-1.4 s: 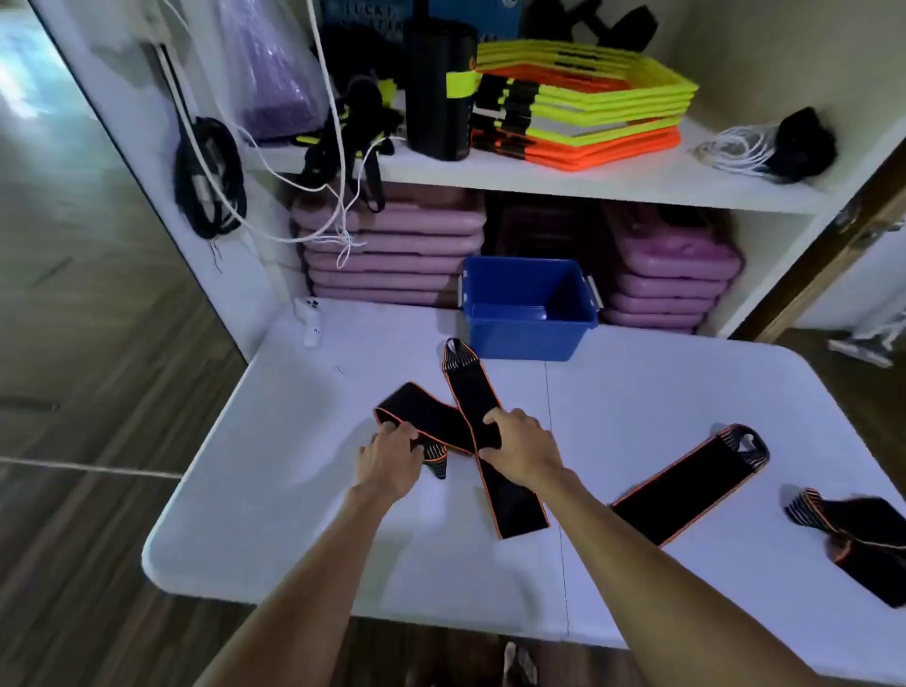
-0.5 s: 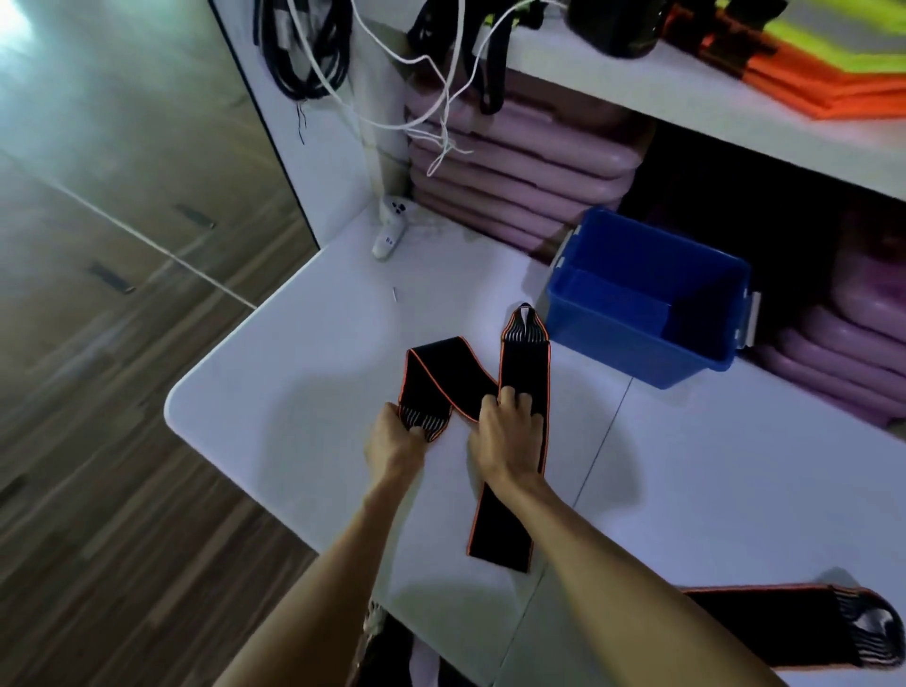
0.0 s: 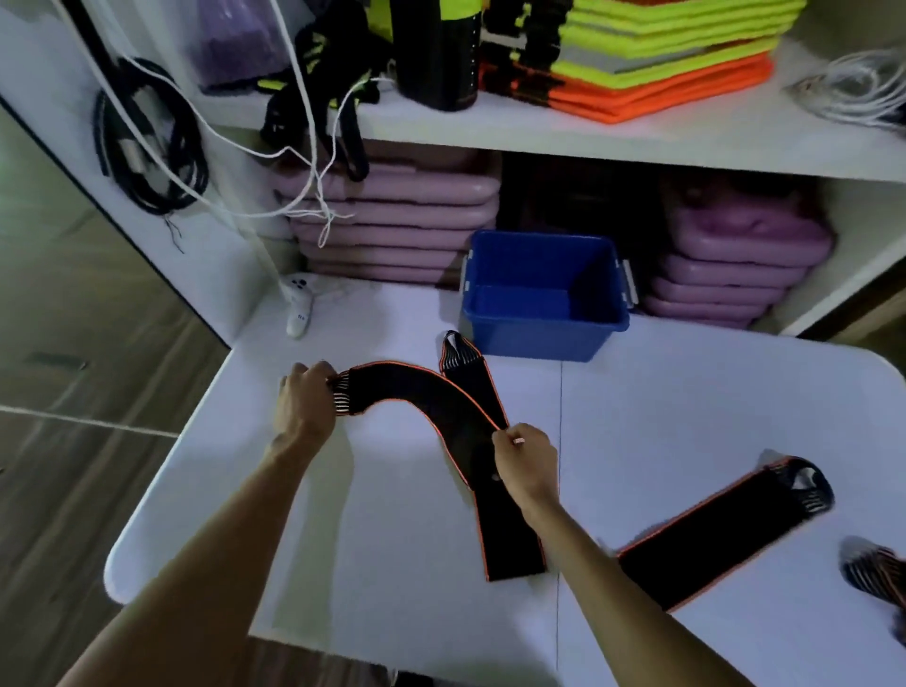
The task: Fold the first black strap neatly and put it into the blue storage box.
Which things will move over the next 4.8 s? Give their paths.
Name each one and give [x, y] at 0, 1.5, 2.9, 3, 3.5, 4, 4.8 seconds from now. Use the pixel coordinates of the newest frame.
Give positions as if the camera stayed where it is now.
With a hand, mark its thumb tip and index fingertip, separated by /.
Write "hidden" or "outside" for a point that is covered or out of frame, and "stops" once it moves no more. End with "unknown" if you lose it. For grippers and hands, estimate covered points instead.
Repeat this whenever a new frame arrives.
black strap with orange edges: [439, 401] [479, 462] [452, 454] [452, 454] [449, 453] [459, 459] [462, 458]
left hand: [318, 391]/[332, 378] [455, 344]/[461, 338] [391, 353]/[397, 345] [385, 352]/[393, 343] [390, 382]/[386, 356] [482, 535]/[474, 515] [507, 557]/[497, 541]
right hand: [501, 436]/[493, 447] [533, 538]/[538, 529] [477, 560]/[503, 512] [478, 560]/[503, 513] [471, 581]/[500, 519] [538, 579]/[514, 528] [525, 543]/[515, 530]

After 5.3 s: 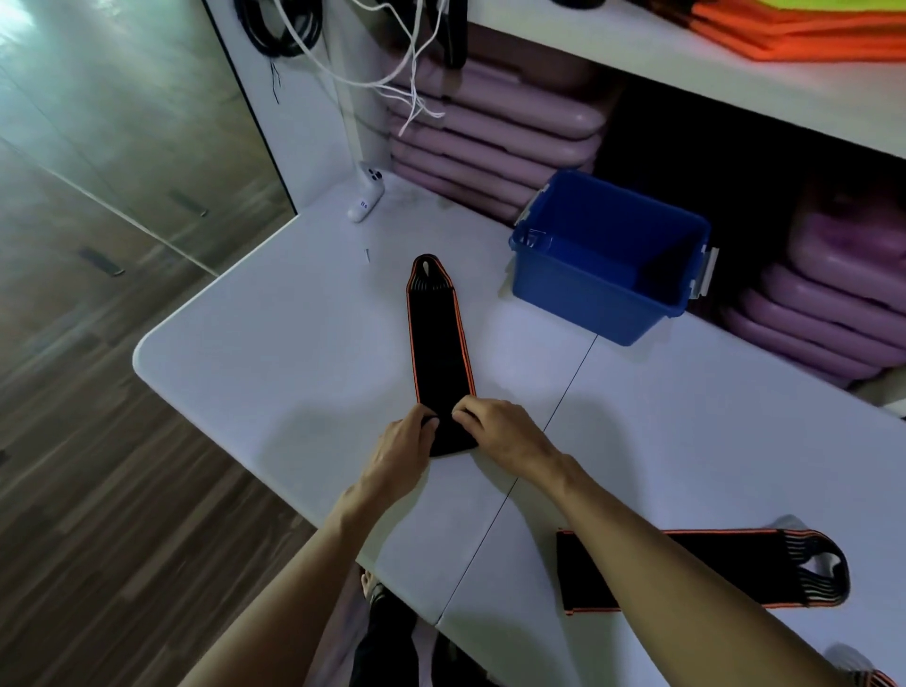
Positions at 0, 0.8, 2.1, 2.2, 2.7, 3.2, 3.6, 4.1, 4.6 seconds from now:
black strap with orange edges: [440, 361] [440, 357] [442, 347] [445, 347] [452, 358] [449, 365] [447, 357] [453, 365] [470, 340]
left hand: [431, 418]/[431, 422] [442, 409]/[432, 407] [444, 432]/[433, 372] [434, 424]/[431, 373] [432, 361]/[418, 374] [418, 388]/[432, 367] [433, 380]/[432, 367] [438, 338]/[427, 351] [441, 342]/[447, 316]
right hand: [457, 410]/[458, 416] [458, 416]/[455, 400] [456, 414]/[451, 367] [452, 408]/[450, 372] [457, 357]/[466, 347] [455, 418]/[457, 368] [458, 379]/[459, 361] [452, 356]/[474, 325] [467, 351]/[475, 322]

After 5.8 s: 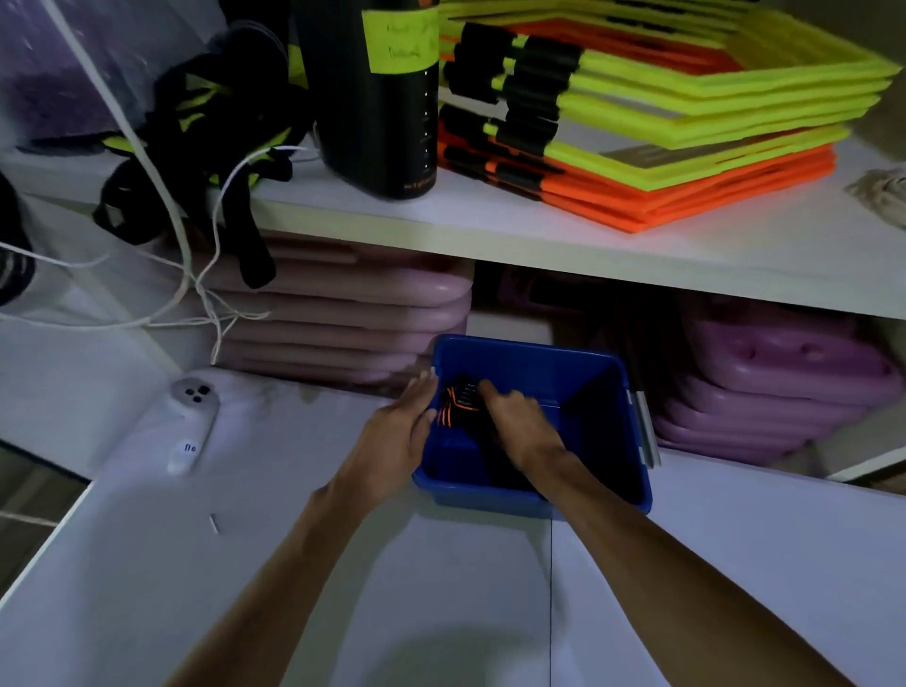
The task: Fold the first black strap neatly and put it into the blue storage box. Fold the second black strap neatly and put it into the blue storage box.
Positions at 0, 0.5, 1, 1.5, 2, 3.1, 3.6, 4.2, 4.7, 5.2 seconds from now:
left hand: [432, 410]/[437, 371] [430, 409]/[431, 365] [515, 492]/[510, 439] outside outside outside outside outside [801, 596]/[793, 585] [768, 574]/[771, 570]
right hand: [498, 418]/[485, 394] [479, 444]/[484, 419] [589, 488]/[593, 457] outside outside outside outside outside outside outside

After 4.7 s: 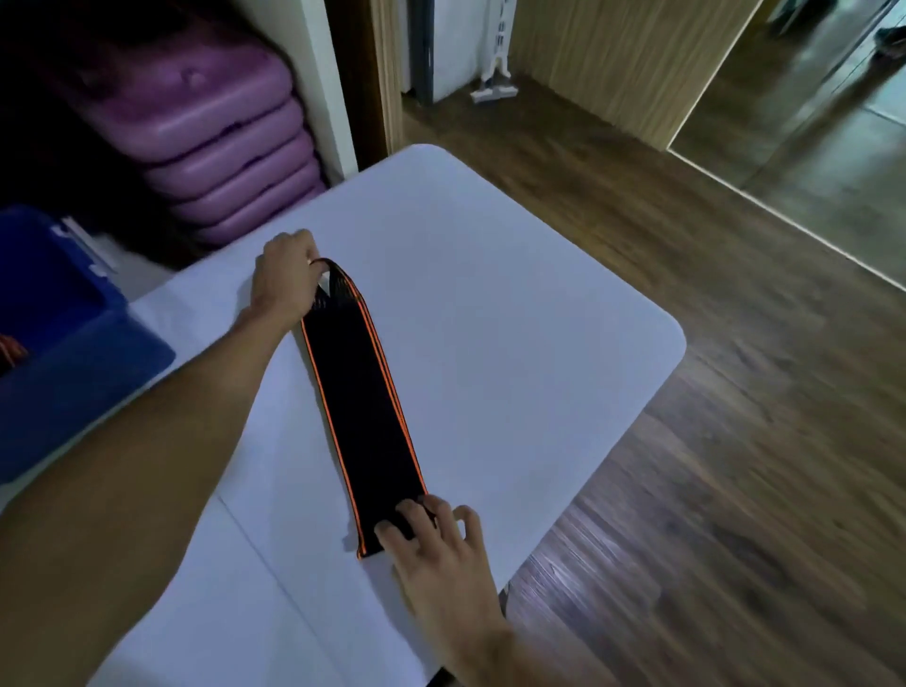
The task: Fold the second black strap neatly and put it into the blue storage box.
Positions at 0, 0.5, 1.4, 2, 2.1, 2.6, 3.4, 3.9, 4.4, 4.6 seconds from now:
black strap with orange edges: [361, 408] [353, 413] [361, 427] [366, 419] [368, 421] [372, 419] [363, 419] [354, 393] stops
left hand: [322, 268]/[315, 266] [292, 273]/[298, 269] [310, 328]/[299, 304] [312, 375]/[304, 345] [322, 388]/[316, 355] [320, 379]/[303, 338] [383, 583]/[379, 532] [350, 475]/[343, 465] [345, 447]/[326, 431] [360, 500]/[351, 444]
right hand: [415, 529]/[390, 534] [422, 558]/[391, 546] [434, 568]/[390, 534] [436, 564]/[385, 521] [433, 563]/[385, 531] [375, 504]/[392, 435] [399, 560]/[391, 525] [386, 469]/[372, 444] [382, 452]/[370, 432] [384, 443]/[374, 435]

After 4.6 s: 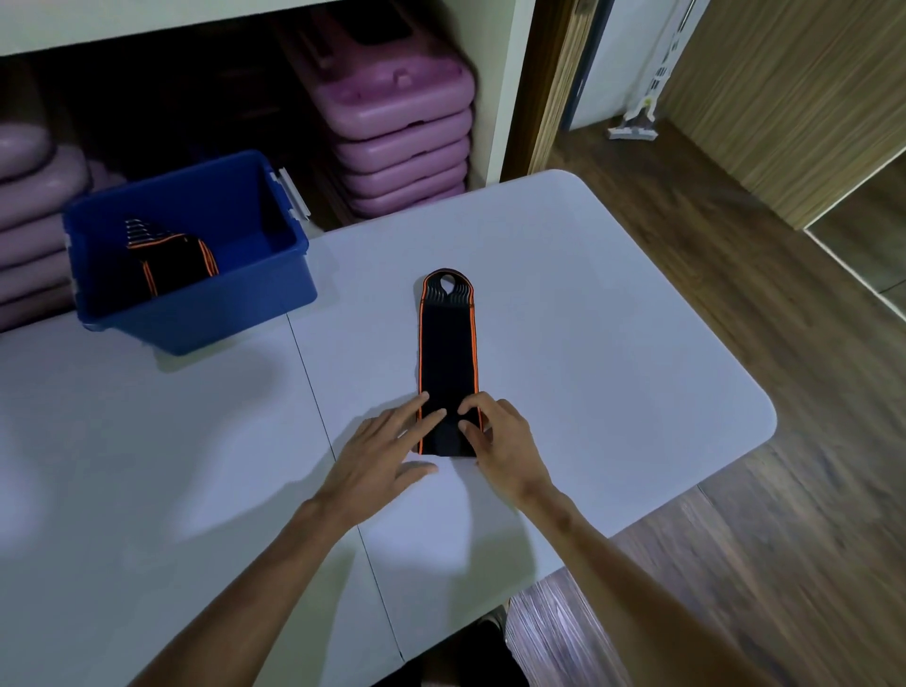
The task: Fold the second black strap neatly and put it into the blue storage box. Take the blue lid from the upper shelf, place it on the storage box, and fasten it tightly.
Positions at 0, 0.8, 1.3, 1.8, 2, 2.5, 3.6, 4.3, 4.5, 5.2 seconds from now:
black strap with orange edges: [449, 365] [461, 362] [462, 362] [463, 356] [462, 355] [418, 345] [217, 242] [148, 196] stops
left hand: [433, 460]/[439, 411] [436, 368]/[422, 374] [417, 416]/[444, 371] [450, 349]/[429, 373] [449, 346]/[427, 333] [407, 342]/[395, 331] [122, 271]/[128, 251] [55, 144]/[69, 143] outside unknown
right hand: [468, 419]/[461, 410] [467, 381]/[471, 367] [455, 433]/[476, 376] [478, 353]/[486, 359] [475, 349]/[485, 343] [432, 343]/[437, 335] [250, 233]/[249, 240] [151, 133]/[169, 119] outside unknown

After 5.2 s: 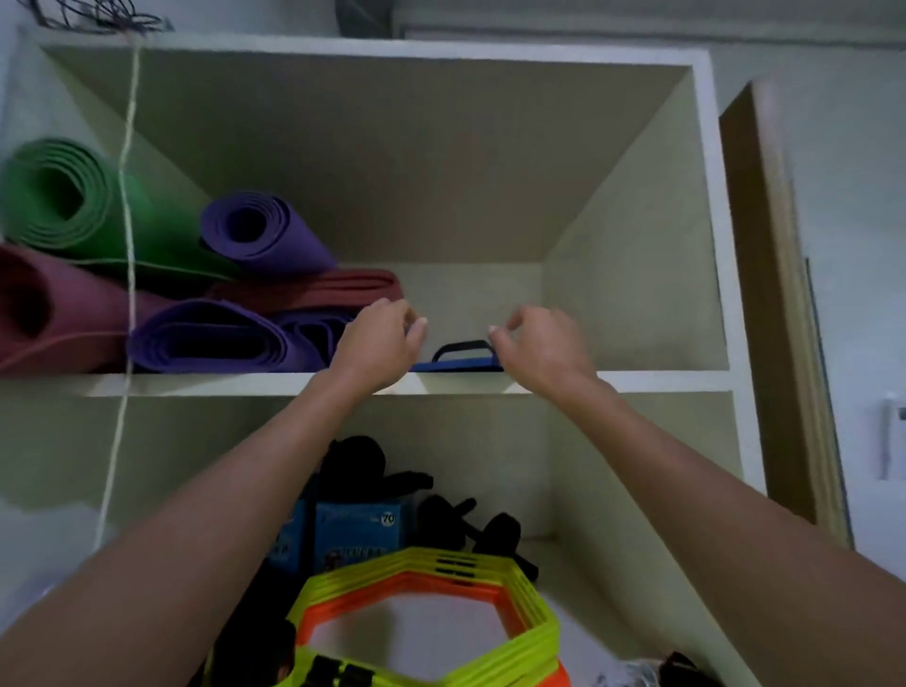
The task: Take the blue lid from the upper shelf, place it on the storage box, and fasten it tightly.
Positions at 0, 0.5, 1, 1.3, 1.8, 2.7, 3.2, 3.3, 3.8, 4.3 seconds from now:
blue lid with black handle: [457, 363] [459, 364] [467, 380] [444, 546] outside outside outside outside outside outside
left hand: [423, 320]/[413, 329] [457, 347]/[442, 346] [436, 338]/[424, 341] [401, 491]/[390, 479] outside outside outside outside outside outside
right hand: [492, 326]/[509, 341] [469, 358]/[489, 351] [479, 352]/[499, 369] [495, 488]/[498, 466] outside outside outside outside outside outside

